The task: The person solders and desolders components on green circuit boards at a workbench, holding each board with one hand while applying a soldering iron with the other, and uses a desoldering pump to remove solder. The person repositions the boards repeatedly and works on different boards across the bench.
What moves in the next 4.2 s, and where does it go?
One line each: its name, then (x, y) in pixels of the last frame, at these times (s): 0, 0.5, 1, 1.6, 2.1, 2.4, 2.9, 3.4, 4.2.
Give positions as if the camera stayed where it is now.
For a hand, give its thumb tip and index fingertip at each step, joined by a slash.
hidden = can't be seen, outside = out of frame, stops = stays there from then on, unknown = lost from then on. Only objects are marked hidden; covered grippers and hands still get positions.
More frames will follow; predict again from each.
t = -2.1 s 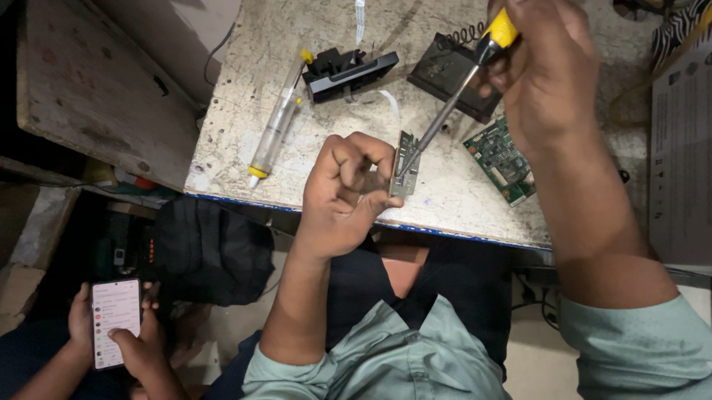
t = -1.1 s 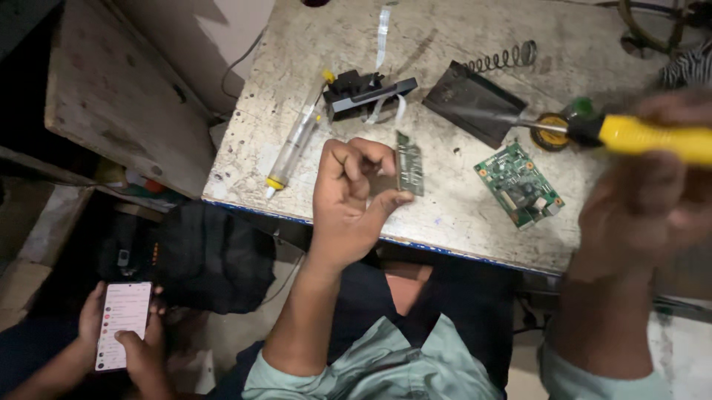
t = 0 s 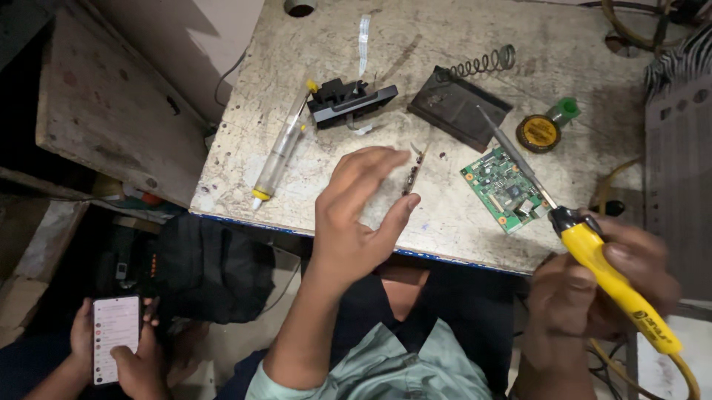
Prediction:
yellow soldering iron: (577, 237) (534, 239) (513, 224) (520, 228) (529, 273) (540, 274) (543, 265) stops
dark green circuit board with ribbon cable: (414, 173) (415, 171) (407, 175) (408, 179) (399, 174) (396, 176) (397, 183) stops
left hand: (411, 199)/(400, 157) (414, 202)/(405, 176) (415, 212)/(401, 184) (419, 214)/(399, 191) (405, 206)/(382, 181) (405, 208)/(389, 187) (402, 216)/(388, 196) stops
right hand: (584, 268)/(620, 259) (528, 267)/(557, 252) (501, 251)/(525, 234) (513, 252)/(537, 244) (537, 303)/(550, 289) (555, 305)/(559, 286) (568, 290)/(572, 270) stops

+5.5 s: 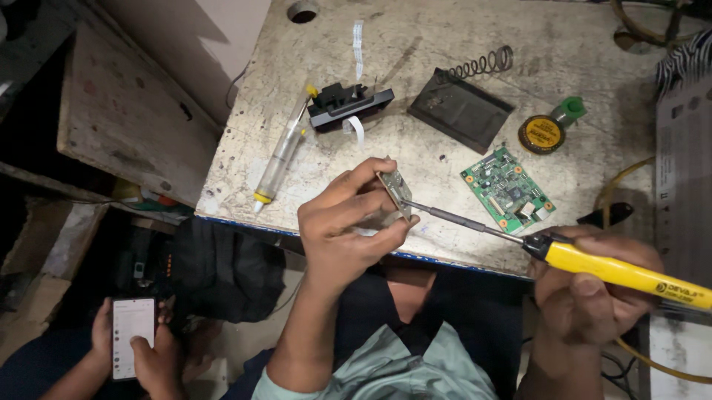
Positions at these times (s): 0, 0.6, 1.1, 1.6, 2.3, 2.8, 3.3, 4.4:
yellow soldering iron: (558, 253) (561, 262) (553, 274) (540, 296) (586, 244) (592, 222) (591, 224) (559, 279)
left hand: (407, 220)/(393, 198) (404, 222)/(395, 200) (402, 219)/(391, 199) (409, 216)/(398, 202) (410, 207)/(379, 225) (419, 207)/(397, 193) (414, 212)/(397, 196) (404, 221)/(390, 202)
right hand: (586, 278)/(595, 251) (591, 278)/(600, 249) (585, 289)/(598, 272) (566, 330)/(568, 303) (612, 278)/(630, 259) (618, 246)/(626, 223) (614, 253)/(623, 231) (589, 300)/(601, 271)

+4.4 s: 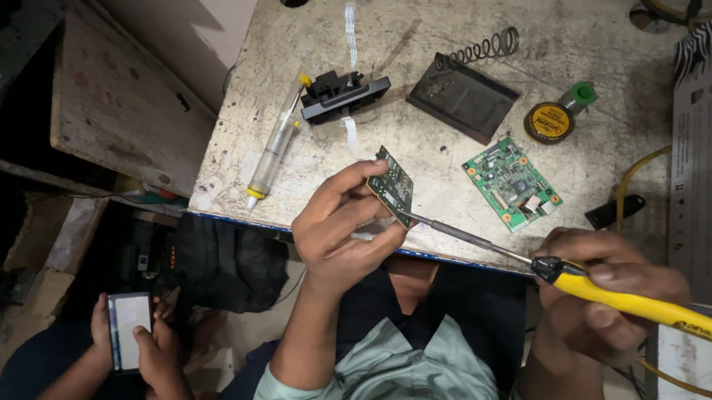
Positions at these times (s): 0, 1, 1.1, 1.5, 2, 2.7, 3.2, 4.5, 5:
yellow soldering iron: (565, 278) (560, 286) (559, 285) (550, 289) (567, 287) (561, 286) (555, 283) (579, 238) (542, 209)
left hand: (402, 217)/(387, 198) (403, 216)/(386, 200) (404, 216)/(385, 200) (405, 212)/(385, 195) (407, 213)/(382, 200) (401, 215)/(383, 200) (399, 213)/(383, 197) (397, 225)/(369, 209) (395, 215)/(366, 200)
right hand: (596, 300)/(609, 269) (589, 314)/(603, 285) (585, 313)/(601, 285) (577, 319)/(589, 295) (601, 328)/(610, 299) (591, 311)/(603, 287) (585, 312)/(592, 289) (598, 266)/(615, 254) (542, 240)/(561, 224)

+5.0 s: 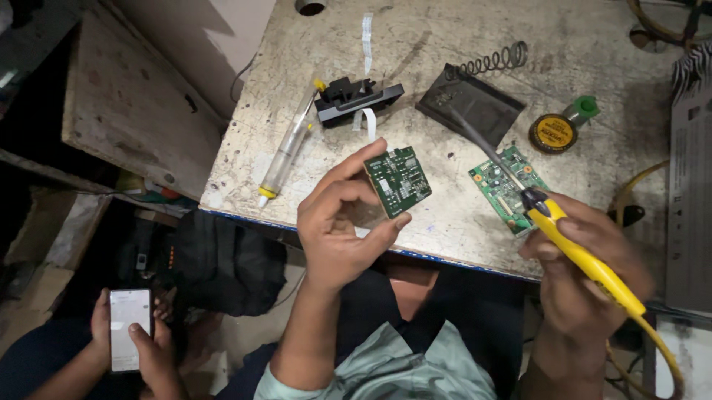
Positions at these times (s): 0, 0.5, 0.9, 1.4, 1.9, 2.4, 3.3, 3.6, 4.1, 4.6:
yellow soldering iron: (545, 213) (540, 215) (540, 216) (541, 216) (541, 215) (546, 214) (587, 214) (597, 221) (592, 220) (587, 218)
left hand: (404, 216)/(376, 201) (403, 215)/(375, 200) (403, 218)/(375, 202) (402, 217)/(374, 202) (403, 216)/(375, 202) (392, 201)/(385, 188) (382, 185)/(399, 170) (382, 171)/(397, 165) (376, 162)/(392, 165) (379, 171)/(391, 155)
right hand: (545, 244)/(564, 228) (549, 244)/(566, 216) (552, 247)/(566, 220) (553, 245)/(565, 221) (554, 246)/(570, 219) (555, 241)/(574, 212) (595, 237)/(617, 223) (604, 251)/(627, 241) (607, 249)/(627, 235) (604, 243)/(619, 226)

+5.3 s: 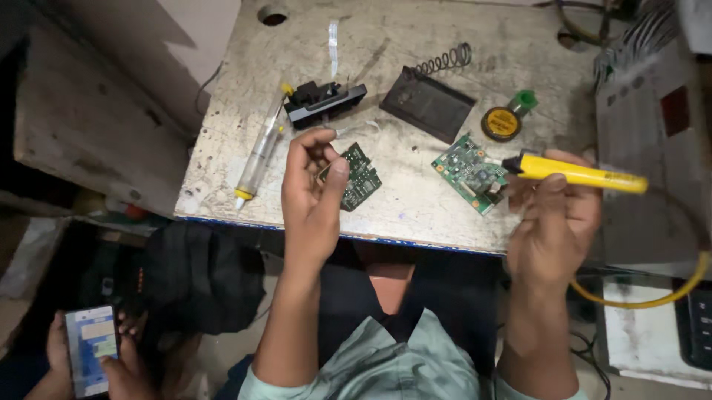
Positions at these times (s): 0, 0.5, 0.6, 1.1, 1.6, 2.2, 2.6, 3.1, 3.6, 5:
yellow soldering iron: (533, 167) (579, 148) (574, 142) (564, 160) (571, 171) (572, 170) (572, 172) (576, 178) (594, 180) (519, 144)
dark green circuit board with ribbon cable: (357, 177) (353, 180) (354, 180) (348, 187) (331, 200) (335, 200) (336, 204) (352, 205) (359, 205) (345, 202)
green solder wire spool: (522, 103) (522, 103) (522, 103) (522, 103) (522, 103) (522, 103) (522, 103) (522, 103) (522, 103) (485, 164)
left hand: (345, 163)/(334, 137) (338, 151)/(334, 133) (338, 151)/(334, 135) (305, 174)/(327, 141) (324, 230)/(284, 189) (316, 221)/(303, 189) (319, 228)/(309, 196) (333, 224)/(329, 188) (338, 221)/(342, 197) (340, 219)/(316, 192)
right hand: (560, 176)/(552, 159) (595, 169)/(600, 140) (587, 160)/(592, 135) (580, 171)/(589, 147) (577, 200)/(580, 180) (576, 199)/(570, 178) (584, 203)/(581, 177) (592, 209)/(602, 185) (591, 212)/(610, 197) (499, 165)/(502, 156)

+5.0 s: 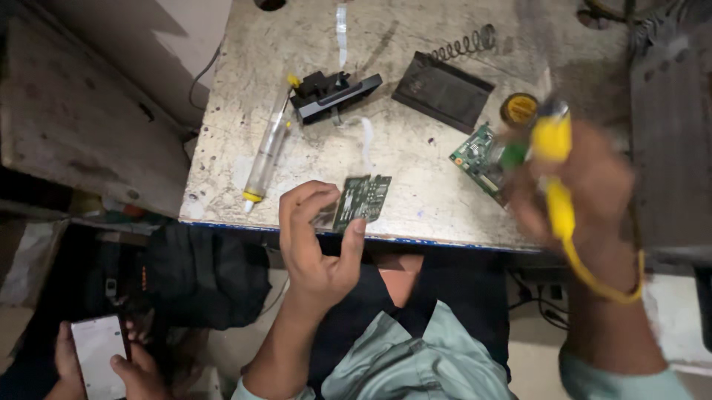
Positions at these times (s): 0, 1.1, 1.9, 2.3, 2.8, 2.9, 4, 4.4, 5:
yellow soldering iron: (552, 133) (530, 187) (524, 197) (474, 184) (527, 182) (518, 176) (528, 195) (500, 176) (492, 179)
dark green circuit board with ribbon cable: (363, 201) (401, 204) (386, 228) (378, 239) (366, 232) (365, 232) (366, 227) stops
green solder wire spool: (512, 156) (477, 217) (468, 217) (449, 206) (451, 196) (451, 196) (451, 196) (439, 211) (444, 192)
left hand: (358, 218)/(332, 191) (459, 230)/(459, 204) (451, 255)/(449, 242) (385, 270)/(351, 224) (378, 259)/(338, 218) (377, 257)/(337, 217) (373, 251)/(336, 218) stops
right hand: (529, 157)/(533, 147) (490, 228)/(524, 212) (472, 220)/(507, 223) (469, 240)/(469, 221) (449, 242)/(506, 212) (444, 242)/(494, 204) (445, 258)/(511, 225) (455, 209)/(481, 197) (440, 199)/(466, 193)

